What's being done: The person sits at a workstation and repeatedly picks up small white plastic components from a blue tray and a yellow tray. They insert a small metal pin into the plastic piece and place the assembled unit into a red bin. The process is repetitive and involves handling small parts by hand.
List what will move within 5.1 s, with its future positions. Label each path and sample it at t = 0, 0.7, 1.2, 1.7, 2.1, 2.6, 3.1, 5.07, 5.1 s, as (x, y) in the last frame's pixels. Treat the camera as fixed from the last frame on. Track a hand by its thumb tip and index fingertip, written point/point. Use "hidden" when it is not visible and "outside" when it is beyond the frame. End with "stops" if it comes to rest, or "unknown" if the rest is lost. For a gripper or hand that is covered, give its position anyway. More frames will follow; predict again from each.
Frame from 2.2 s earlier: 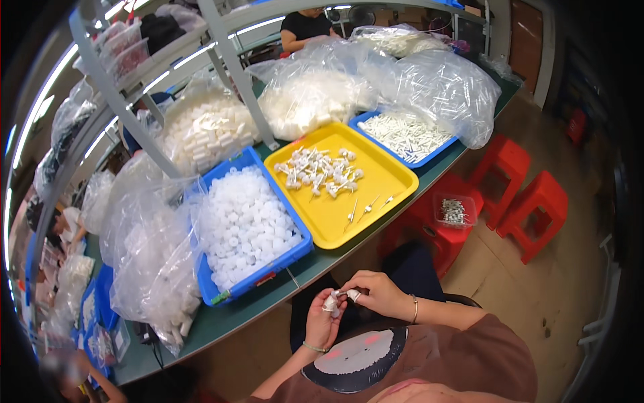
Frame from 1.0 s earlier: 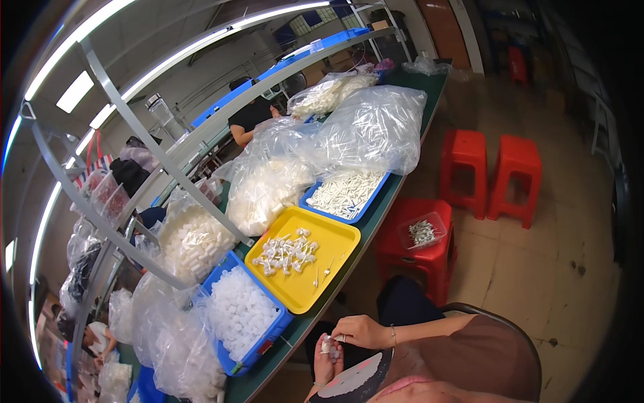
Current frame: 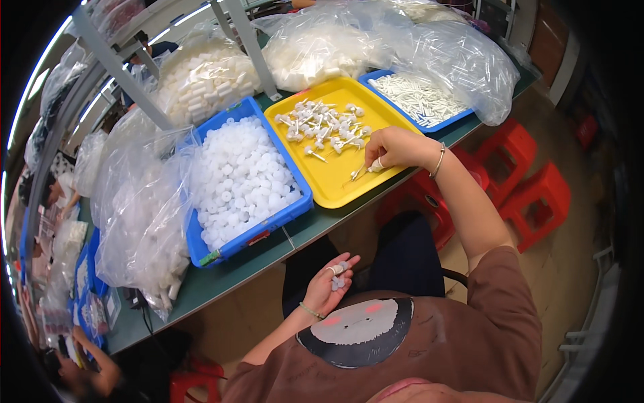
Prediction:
left hand: (341, 268)/(347, 255) (337, 262)/(345, 252) (332, 262)/(340, 250) (328, 265)/(336, 250) (329, 265)/(335, 250) (337, 267)/(338, 251) (334, 264)/(336, 251) (323, 257)/(332, 249) (324, 256)/(333, 248)
right hand: (381, 167)/(374, 161) (378, 165)/(377, 161) (374, 174)/(371, 169) (353, 263)/(352, 256) (353, 264)/(352, 256) (348, 267)/(347, 253) (352, 261)/(353, 259) (386, 215)/(386, 209) (372, 242)/(373, 236)

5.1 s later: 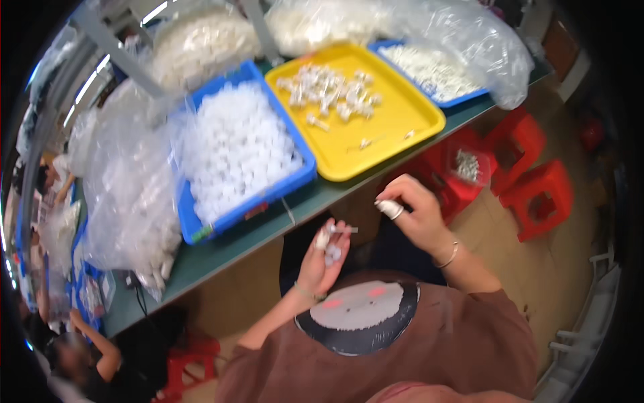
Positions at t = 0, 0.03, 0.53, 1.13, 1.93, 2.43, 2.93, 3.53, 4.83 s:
thin pin with white stem: (347, 230) (348, 230) (341, 232) (343, 231) (346, 141) (353, 140) stops
white plastic cap: (332, 229) (334, 229) (329, 232) (330, 231) (343, 137) (350, 129) stops
thin pin with white stem: (364, 144) (364, 144) (364, 144) (364, 144) (364, 144) (364, 144) (364, 144) (371, 147) (346, 241)
left hand: (323, 233)/(332, 224) (323, 232)/(333, 223) (325, 237)/(332, 224) (327, 236)/(332, 224) (340, 244)/(344, 233) (340, 244)/(346, 234) (338, 245)/(342, 234) (341, 245)/(348, 231) (325, 239)/(332, 230)
right hand: (392, 190)/(393, 183) (377, 219)/(378, 211) (363, 232)/(362, 226) (364, 230)/(362, 223) (369, 139)/(364, 129) (369, 117)/(367, 115) (373, 103)/(360, 101) (382, 145)/(378, 140) (364, 248)/(350, 236)

